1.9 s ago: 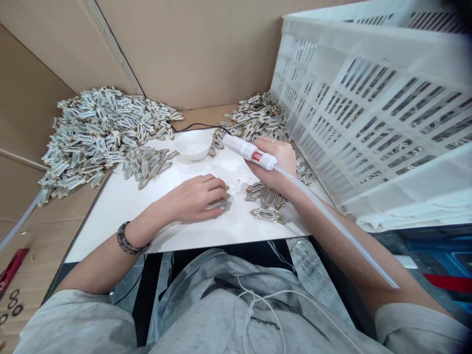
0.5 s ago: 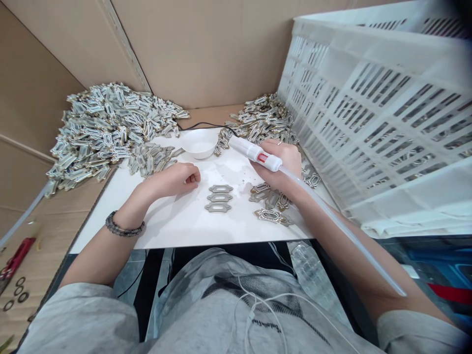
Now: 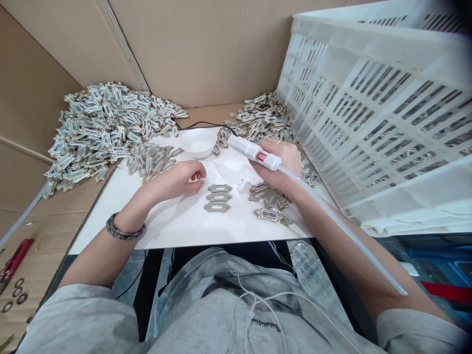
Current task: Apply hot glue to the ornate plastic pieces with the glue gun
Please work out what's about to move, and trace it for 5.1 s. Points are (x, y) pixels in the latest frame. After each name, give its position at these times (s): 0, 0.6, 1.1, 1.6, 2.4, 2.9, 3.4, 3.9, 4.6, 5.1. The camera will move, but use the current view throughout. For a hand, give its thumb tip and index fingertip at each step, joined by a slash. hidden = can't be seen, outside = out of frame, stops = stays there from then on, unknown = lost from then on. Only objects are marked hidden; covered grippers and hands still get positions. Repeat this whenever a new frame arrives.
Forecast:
left hand: (202, 181)/(202, 180) (218, 186)/(219, 185) (216, 184)/(217, 183) (220, 195)/(218, 199) (217, 189)/(218, 191) (194, 185)/(195, 182) (195, 182)/(197, 183) (225, 204)/(224, 200) (219, 186)/(223, 182) (218, 185)/(219, 182)

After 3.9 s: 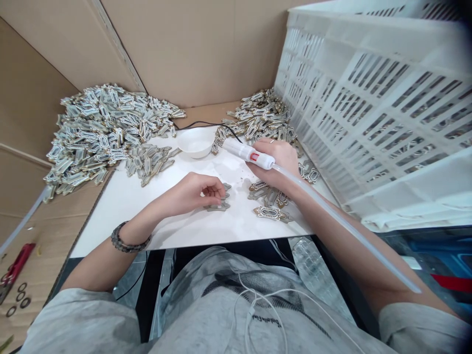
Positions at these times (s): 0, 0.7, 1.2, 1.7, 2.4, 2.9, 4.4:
white hot glue gun: (249, 154) (249, 154) (249, 155) (249, 156) (244, 170) (243, 173) (248, 167)
ornate grey plastic piece: (226, 186) (226, 186) (221, 186) (212, 169) (205, 167) (205, 168) (212, 169)
left hand: (225, 204)/(223, 200) (218, 186)/(222, 182) (217, 184)/(218, 182) (217, 173)/(211, 172) (210, 169)/(210, 166) (211, 168)/(212, 166) (219, 175)/(213, 172)
right hand: (251, 160)/(254, 164) (251, 159)/(254, 164) (251, 159)/(255, 164) (250, 161)/(255, 165) (247, 170)/(245, 169) (242, 172)/(246, 171) (250, 168)/(250, 167)

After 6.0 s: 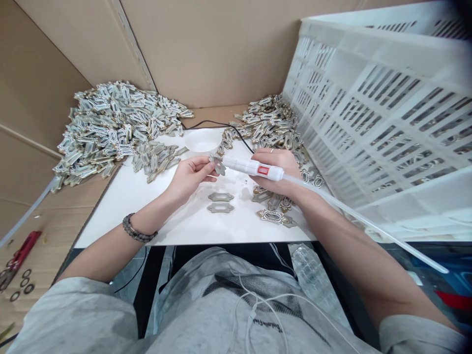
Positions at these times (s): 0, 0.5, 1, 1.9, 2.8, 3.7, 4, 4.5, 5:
ornate grey plastic piece: (218, 164) (218, 165) (218, 165) (187, 150) hidden hidden hidden hidden hidden
ornate grey plastic piece: (221, 197) (221, 197) (221, 197) (221, 197) (221, 197) (212, 164) stops
left hand: (223, 162)/(220, 166) (221, 164)/(220, 166) (221, 163)/(219, 167) (189, 152)/(187, 153) (210, 171)/(208, 174) (219, 169)/(213, 164) stops

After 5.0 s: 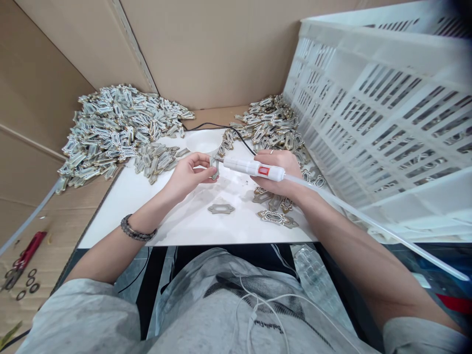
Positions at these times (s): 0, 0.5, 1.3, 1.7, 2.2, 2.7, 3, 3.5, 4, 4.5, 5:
white hot glue gun: (254, 168) (255, 167) (255, 168) (254, 168) (254, 168) (256, 166) (257, 165) (262, 162) (262, 161) (257, 166) (256, 167)
right hand: (253, 173)/(261, 176) (253, 173)/(265, 174) (253, 173)/(263, 176) (253, 174)/(262, 177) (253, 173)/(263, 176) (254, 173)/(265, 174) (255, 171)/(267, 172) (257, 167)/(271, 169) (257, 167)/(271, 169) (254, 172)/(266, 173) (253, 173)/(265, 174)

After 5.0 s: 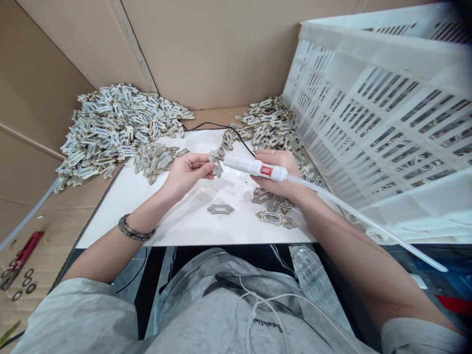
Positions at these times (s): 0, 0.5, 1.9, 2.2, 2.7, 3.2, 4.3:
ornate grey plastic piece: (215, 164) (215, 165) (187, 177) (181, 178) hidden hidden hidden
ornate grey plastic piece: (220, 209) (220, 209) (220, 209) (220, 209) (220, 209) (220, 209) (226, 195)
left hand: (221, 165)/(217, 164) (221, 165)/(217, 164) (192, 176)/(188, 177) (183, 164)/(180, 169) (178, 176)/(185, 178) (182, 196)/(181, 192) (225, 198)/(223, 195)

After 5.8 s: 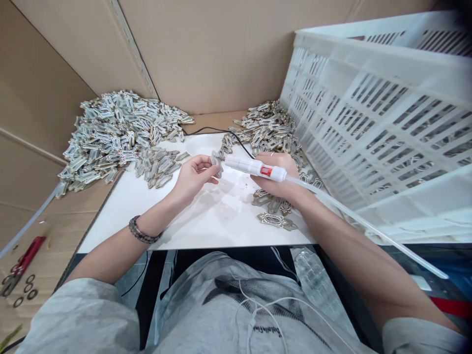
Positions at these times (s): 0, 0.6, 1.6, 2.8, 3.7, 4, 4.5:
left hand: (224, 167)/(217, 166) (225, 168)/(220, 167) (221, 171)/(220, 171) (222, 163)/(218, 168) (221, 160)/(216, 169) (221, 161)/(217, 168) (208, 163)/(203, 171)

